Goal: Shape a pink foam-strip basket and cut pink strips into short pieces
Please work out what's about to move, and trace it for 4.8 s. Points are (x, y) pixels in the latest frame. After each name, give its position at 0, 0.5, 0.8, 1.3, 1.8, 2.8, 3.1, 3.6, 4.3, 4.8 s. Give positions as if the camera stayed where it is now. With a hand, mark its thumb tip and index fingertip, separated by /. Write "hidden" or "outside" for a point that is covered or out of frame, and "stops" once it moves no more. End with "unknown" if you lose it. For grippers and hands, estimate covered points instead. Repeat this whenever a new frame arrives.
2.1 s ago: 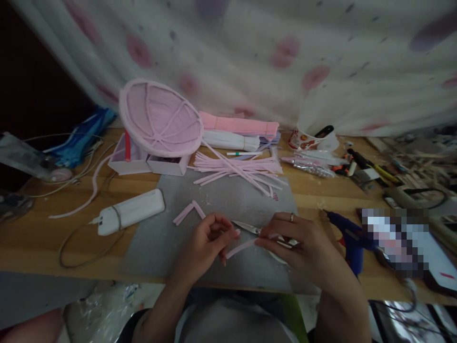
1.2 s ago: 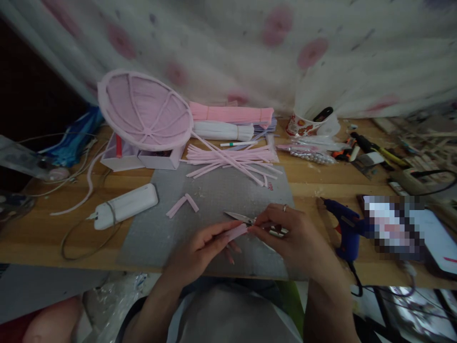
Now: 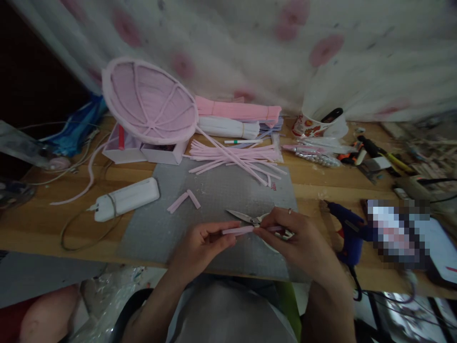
folded pink strip: (239, 231) (240, 228) (235, 228) (235, 227) (242, 222) (259, 214) (257, 208) (256, 199) (261, 196) (255, 213)
left hand: (237, 235)/(240, 224) (237, 231)/(238, 221) (238, 230)/(238, 214) (239, 230)/(239, 212) (235, 225)/(243, 218) (238, 232)/(259, 225) (243, 234)/(258, 220) (247, 227)/(259, 206) (245, 228)/(262, 204) (237, 206)/(248, 203)
right hand: (256, 228)/(260, 234) (252, 225)/(248, 227) (251, 225)/(241, 223) (252, 225)/(239, 224) (254, 222)/(250, 223) (263, 215)/(255, 214) (260, 208)/(249, 205) (259, 198)/(246, 196) (258, 193)/(249, 195) (259, 197)/(254, 197)

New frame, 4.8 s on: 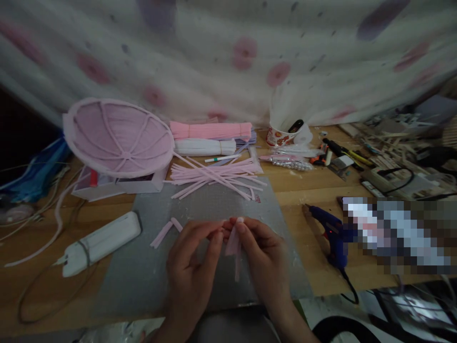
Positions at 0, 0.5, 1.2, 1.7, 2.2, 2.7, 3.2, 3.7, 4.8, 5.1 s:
folded pink strip: (234, 240) (232, 236) (226, 248) (214, 229) (213, 230) (211, 236) (217, 241) (215, 242) (215, 241) (218, 247)
left hand: (217, 235)/(226, 231) (224, 235)/(233, 232) (227, 251)/(228, 242) (202, 215)/(201, 219) (200, 215)/(198, 219) (201, 223)/(198, 221) (214, 235)/(208, 227) (208, 230)/(203, 224) (203, 231)/(194, 231) (209, 240)/(209, 234)
right hand: (236, 223)/(231, 222) (228, 239)/(224, 238) (226, 250)/(234, 251) (229, 236)/(216, 237) (227, 237)/(218, 237) (227, 244)/(216, 243) (222, 248)/(217, 257) (224, 244)/(214, 249) (221, 251)/(213, 244) (226, 250)/(220, 266)

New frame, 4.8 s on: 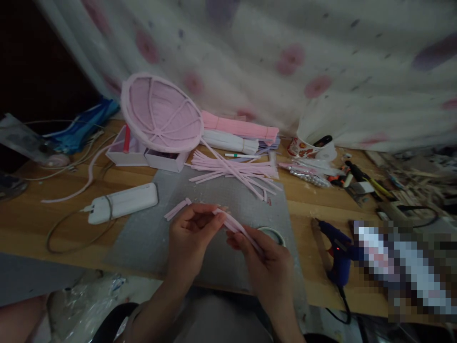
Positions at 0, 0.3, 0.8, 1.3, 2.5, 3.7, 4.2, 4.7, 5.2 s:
folded pink strip: (233, 224) (235, 230) (238, 238) (225, 216) (250, 232) (221, 219) (212, 221) (233, 236) (223, 234)
white-handled scissors: (267, 235) (267, 235) (267, 235) (251, 234) (257, 243) (254, 229) (251, 240) (255, 237) (255, 237)
left hand: (225, 211)/(216, 210) (227, 222)/(229, 216) (235, 240)/(249, 237) (218, 213)/(220, 216) (245, 231)/(241, 233) (229, 209)/(226, 209) (225, 209)/(222, 207) (242, 219)/(242, 217) (223, 226)/(222, 219)
right hand: (236, 234)/(229, 227) (242, 234)/(232, 247) (240, 237)/(232, 250) (263, 247)/(258, 242) (240, 303)/(250, 259) (259, 242)/(261, 232) (264, 252)/(259, 233) (251, 228)/(246, 235) (238, 232)/(234, 243)

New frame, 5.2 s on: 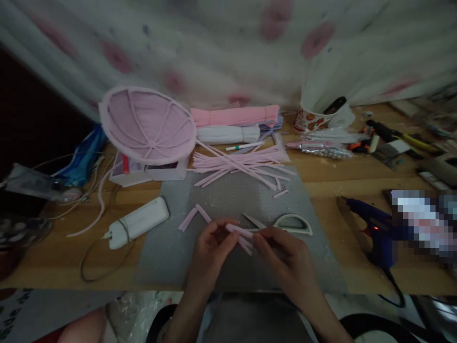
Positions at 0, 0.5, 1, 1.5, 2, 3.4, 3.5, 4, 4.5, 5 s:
folded pink strip: (241, 235) (224, 230) (213, 214) stops
short V-shaped pink strip: (241, 241) (207, 235) (184, 233) (168, 229) (179, 225) hidden hidden (264, 266) (262, 272) (263, 281)
long pink strip: (240, 167) (240, 167) (236, 165) (232, 157) (244, 145) (324, 239) (328, 239) (334, 234) (344, 240) (354, 250)
left hand: (238, 231)/(236, 223) (207, 229)/(208, 229) (181, 222)/(186, 219) (162, 221)/(168, 221) (176, 215)/(183, 214) (267, 248)/(267, 254) (269, 249)/(267, 260) (269, 260)/(281, 253) (270, 261)/(275, 251) (272, 264)/(277, 273)
right hand: (255, 235)/(254, 246) (227, 229)/(223, 237) (250, 179)/(251, 180) (241, 171)/(241, 174) (246, 165)/(246, 159) (271, 255)/(273, 259) (272, 253)/(277, 257) (274, 246)/(273, 254) (277, 254)/(273, 259) (278, 262)/(275, 264)

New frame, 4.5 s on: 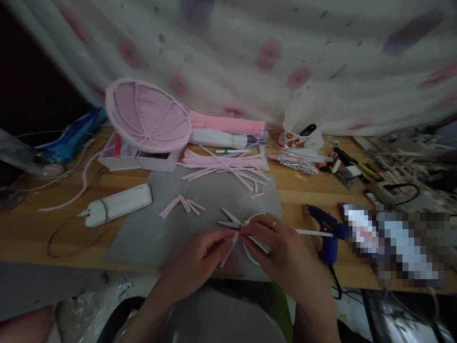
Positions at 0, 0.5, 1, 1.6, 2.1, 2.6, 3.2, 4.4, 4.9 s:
short V-shaped pink strip: (228, 251) (227, 255) (218, 243) (216, 226) (215, 214) (214, 215) hidden hidden hidden
long pink strip: (297, 232) (296, 242) (268, 233) (207, 202) (208, 198) (202, 198) (200, 204) (204, 206) (209, 209)
left hand: (235, 239)/(242, 236) (235, 240)/(239, 250) (226, 225)/(227, 236) (217, 210)/(222, 211) (212, 207)/(214, 207) (217, 207)/(218, 209) (215, 211)/(211, 207) (213, 205)/(218, 203) (217, 206)/(221, 198)
right hand: (242, 235)/(238, 239) (240, 238)/(239, 242) (230, 225)/(228, 225) (224, 212)/(214, 208) (228, 213)/(226, 211) (222, 213)/(218, 211) (219, 223)/(211, 211) (223, 223)/(215, 211) (225, 220)/(217, 216)

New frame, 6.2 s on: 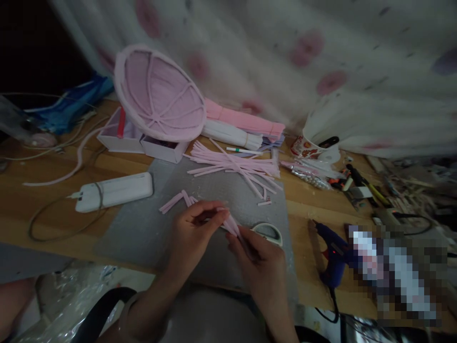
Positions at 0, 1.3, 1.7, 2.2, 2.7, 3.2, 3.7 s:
short V-shaped pink strip: hidden (225, 230) (229, 238) (234, 250) (232, 253) (231, 256) (227, 258)
long pink strip: (233, 227) (239, 223) (242, 223) (241, 227) (242, 228) (238, 249) (235, 252)
left hand: (227, 211)/(225, 205) (229, 216)/(236, 208) (242, 224)/(249, 219) (245, 226)/(243, 229) (245, 227)/(243, 232) (254, 225)/(244, 237) (255, 232)/(239, 241)
right hand: (232, 238)/(227, 229) (250, 235)/(244, 223) (248, 227)/(241, 225) (249, 226)/(241, 221) (251, 229)/(242, 223) (253, 232)/(244, 231) (248, 232)/(244, 233)

